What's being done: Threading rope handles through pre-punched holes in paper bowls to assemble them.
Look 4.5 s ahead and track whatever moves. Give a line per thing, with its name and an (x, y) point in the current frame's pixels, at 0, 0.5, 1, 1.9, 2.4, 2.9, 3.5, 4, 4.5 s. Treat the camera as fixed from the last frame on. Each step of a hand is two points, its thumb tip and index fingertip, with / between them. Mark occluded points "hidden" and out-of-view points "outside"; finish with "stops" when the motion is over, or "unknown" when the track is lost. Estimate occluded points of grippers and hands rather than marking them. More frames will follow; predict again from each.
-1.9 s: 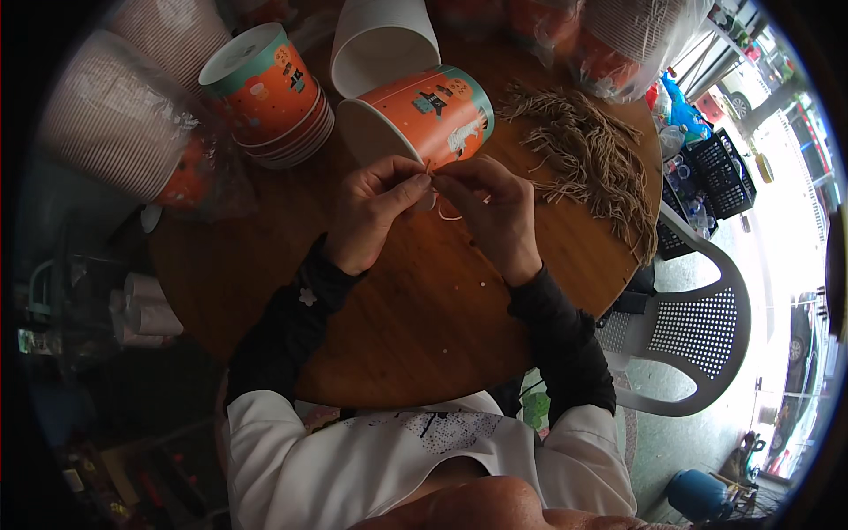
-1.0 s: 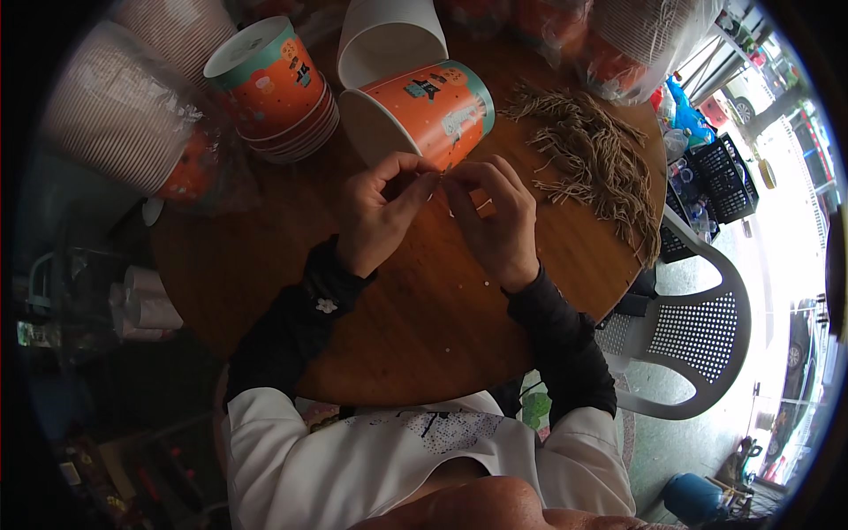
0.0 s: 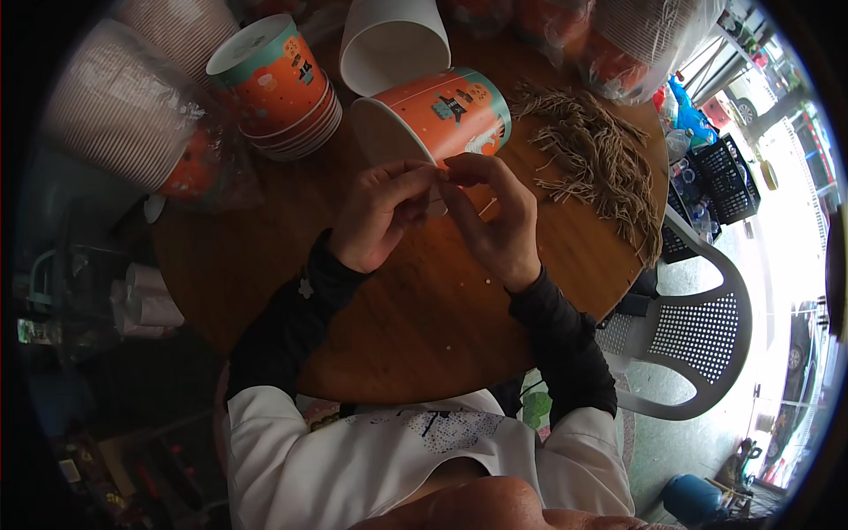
orange paper bowl with teal band: (432, 122) (423, 120) (415, 116) (421, 118) (422, 123) (481, 296) (477, 277) (408, 151) (441, 147)
tan rope handle: (444, 175) (459, 202) (452, 187) (459, 193) (493, 140) (506, 130) (502, 115) (554, 125) (502, 188)
left hand: (425, 170)/(439, 174) (442, 180)/(444, 181) (441, 181)/(441, 182) (455, 192)/(457, 181) (413, 164)/(412, 161) (442, 159)/(426, 155) (458, 183)/(448, 184) (372, 90)/(364, 81) (444, 205)/(466, 212)
right hand: (454, 186)/(453, 173) (473, 170)/(469, 169) (475, 166)/(472, 169) (473, 182)/(474, 169) (592, 95)/(603, 75) (628, 22)/outside outside (677, 157)/(644, 123) (574, 167)/(555, 153)

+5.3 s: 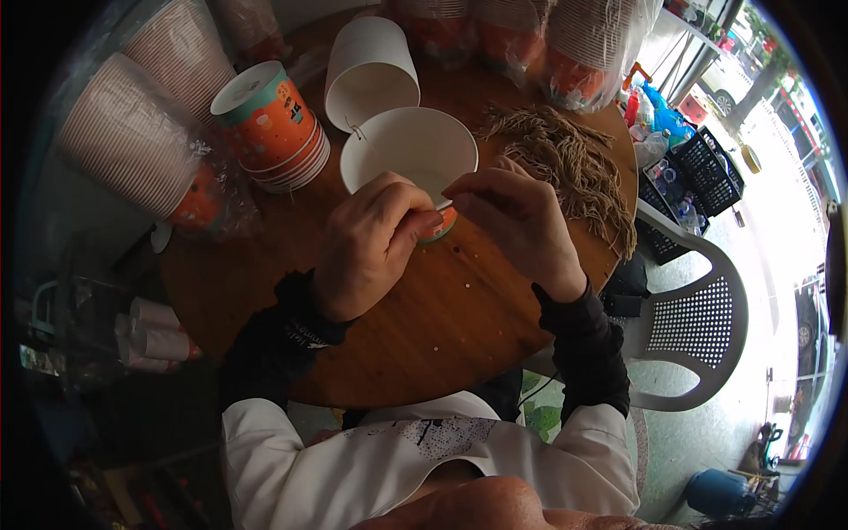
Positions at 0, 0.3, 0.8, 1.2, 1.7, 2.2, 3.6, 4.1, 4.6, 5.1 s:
orange paper bowl with teal band: (409, 166) (409, 166) (415, 166) (414, 189) (406, 186) (405, 183) (420, 170) (422, 171) (414, 178) (403, 179)
tan rope handle: (444, 203) (448, 202) (480, 140) (464, 162) (457, 162) (425, 178) (440, 172) (437, 174) (438, 177) (452, 182)
left hand: (436, 215)/(426, 208) (438, 207)/(436, 199) (449, 210)/(454, 177) (385, 203)/(398, 183) (405, 219)/(430, 188) (415, 232)/(443, 196) (439, 224)/(424, 216) (445, 228)/(444, 224) (445, 196)/(451, 187) (442, 206)/(447, 201)
right hand: (463, 205)/(457, 196) (463, 199)/(462, 193) (551, 133)/(553, 125) (509, 187)/(499, 182) (502, 203)/(489, 192) (483, 221)/(475, 214) (478, 208)/(480, 205) (473, 207)/(477, 203) (465, 211)/(471, 206) (460, 213)/(464, 208)

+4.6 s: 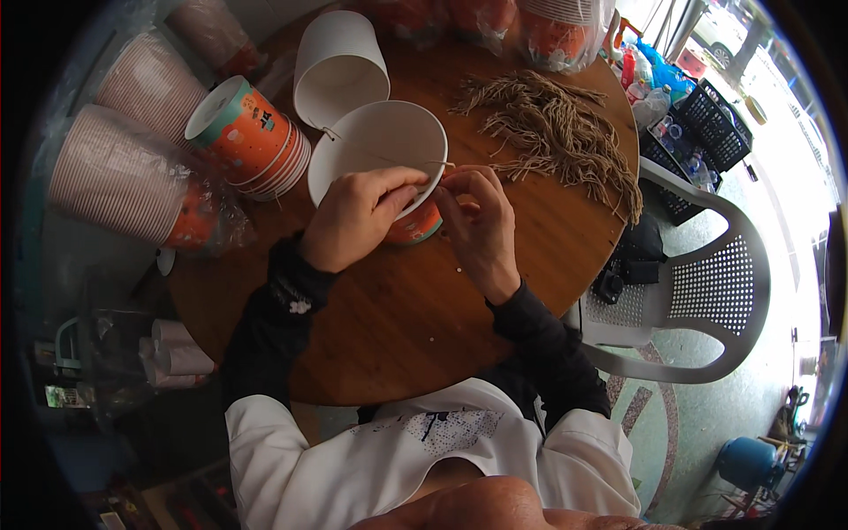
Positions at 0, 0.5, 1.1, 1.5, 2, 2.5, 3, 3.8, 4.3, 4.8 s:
orange paper bowl with teal band: (380, 167) (372, 170) (364, 178) (375, 162) (375, 164) (377, 163) (374, 158) (379, 162) (383, 161) (372, 171)
tan rope handle: (404, 162) (422, 164) (399, 173) (404, 135) (380, 146) (376, 159) (383, 157) (393, 186) (392, 183) (372, 160)
left hand: (412, 181)/(419, 170) (415, 192)/(420, 185) (404, 220)/(406, 212) (366, 179)/(369, 165) (370, 189)/(372, 184) (367, 187)/(373, 179) (367, 182)/(374, 176) (365, 184)/(374, 180) (375, 191)/(381, 185) (354, 178)/(355, 179)
right hand: (439, 192)/(445, 187) (435, 196)/(439, 190) (421, 173)/(418, 154) (389, 196)/(391, 192) (392, 192)/(387, 173) (382, 199)/(365, 155) (400, 195)/(383, 169) (417, 194)/(407, 169) (406, 181)/(408, 174) (408, 174)/(406, 165)

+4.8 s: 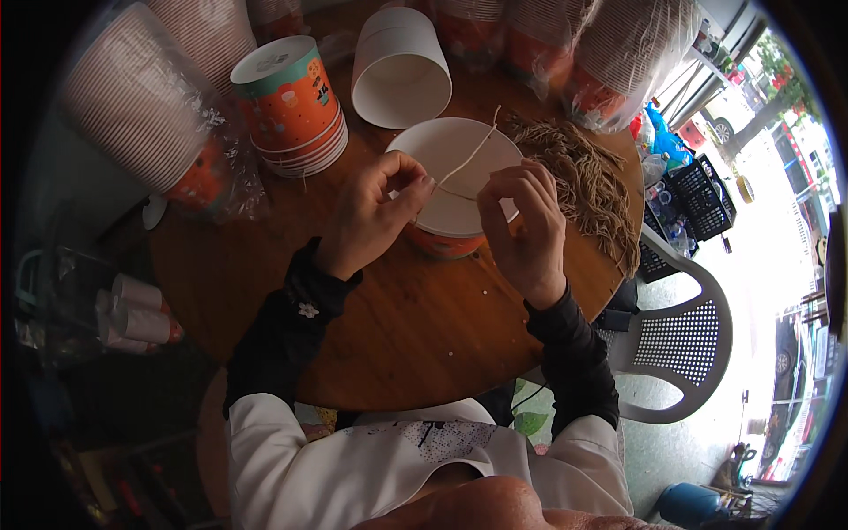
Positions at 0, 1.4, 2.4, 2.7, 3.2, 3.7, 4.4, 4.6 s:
orange paper bowl with teal band: (454, 183) (460, 183) (466, 184) (473, 186) stops
tan rope handle: (457, 172) (442, 185) (447, 190) (440, 194) (450, 199) (455, 199) (477, 193) (472, 186)
left hand: (431, 184)/(428, 184) (432, 187)/(428, 172) (428, 186)/(432, 175) (428, 178)/(439, 181) (442, 196)/(447, 186) (438, 211)/(435, 203) (471, 206)/(467, 185) (466, 199)/(466, 185)
right hand: (489, 197)/(494, 189) (455, 196)/(453, 187) (459, 193)/(457, 183) (456, 196)/(456, 181) (460, 189)/(459, 179) (474, 184)/(476, 177) (488, 179)/(490, 174) (488, 195)/(488, 183)

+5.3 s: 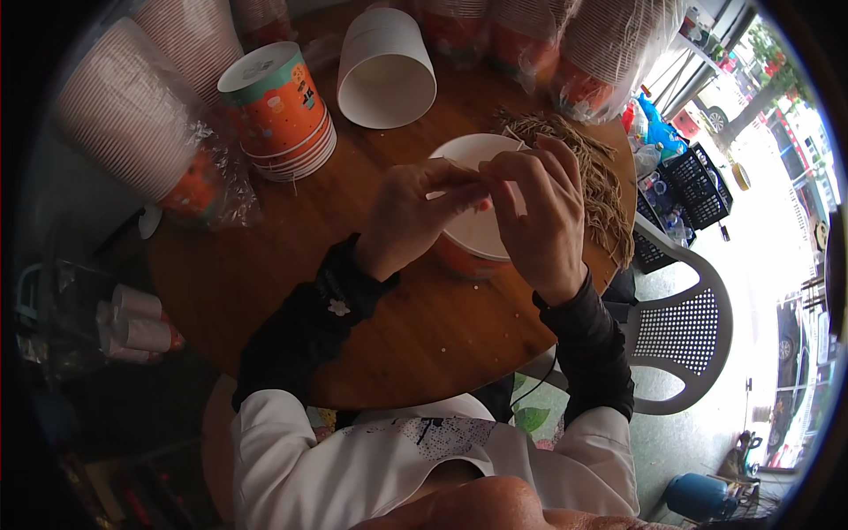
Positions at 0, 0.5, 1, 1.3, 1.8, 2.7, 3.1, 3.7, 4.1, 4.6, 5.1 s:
orange paper bowl with teal band: (481, 203) (485, 197) (460, 156) (444, 154) (287, 58) (270, 105) stops
tan rope handle: (482, 185) (499, 182) (492, 192) (459, 216) hidden hidden hidden hidden hidden hidden hidden
orange paper bowl with teal band: (387, 86) (387, 86) (387, 86) (387, 86) (387, 86) (387, 86) (387, 86) (389, 87) (397, 89) (397, 117) (391, 135)
left hand: (485, 191)/(480, 181) (451, 223)/(449, 221) (438, 215)/(448, 206) (411, 195)/(426, 183) (222, 117)/(223, 109) (239, 83)/(227, 75) (316, 131)/(306, 103) (360, 122)/(343, 100) (366, 120)/(352, 106) (349, 141)/(341, 130) (322, 141)/(317, 116)
right hand: (497, 180)/(496, 169) (554, 142)/(553, 135) (546, 183)/(540, 165) (475, 248)/(470, 208) (490, 227)/(487, 204) (480, 243)/(473, 219) (474, 207)/(469, 188) (436, 92)/(447, 89) (443, 98)/(453, 97) (472, 114)/(473, 114) (533, 171)/(531, 163)

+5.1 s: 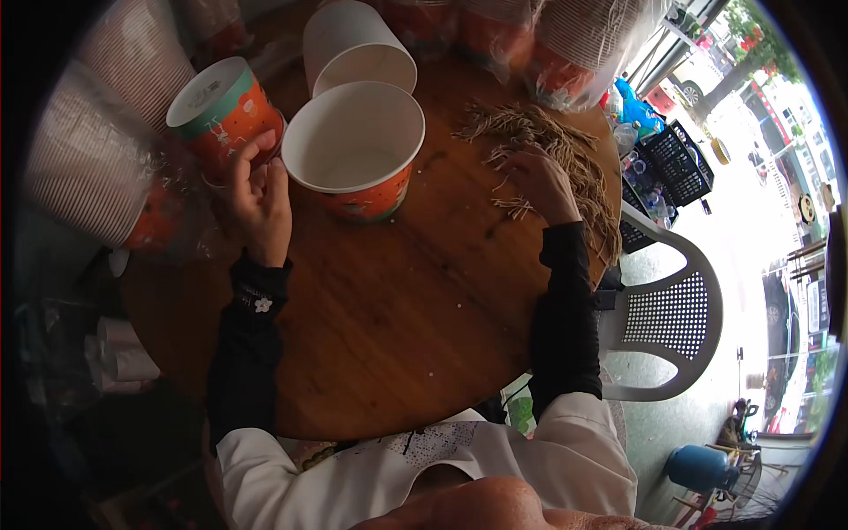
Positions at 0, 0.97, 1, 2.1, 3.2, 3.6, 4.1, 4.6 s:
orange paper bowl with teal band: (355, 148) (355, 148) (355, 148) (355, 148) (355, 148) (358, 142) (363, 165) (377, 160)
tan rope handle: hidden (487, 192) (488, 192) (459, 211) (459, 197) (470, 171) (449, 183) (444, 187)
left hand: (283, 161)/(275, 134) (479, 196)/(480, 201) (478, 197)/(479, 201) (465, 216)/(450, 205) (461, 196)/(452, 196) (422, 175)/(407, 128) (376, 237)/(368, 218) (395, 217)/(383, 211)
right hand: (515, 171)/(512, 162) (495, 187)/(489, 180) (496, 187)/(490, 180) (468, 211)/(465, 213) (472, 199)/(467, 197) (476, 181)/(473, 179) (461, 188)/(456, 184) (454, 194)/(452, 192)

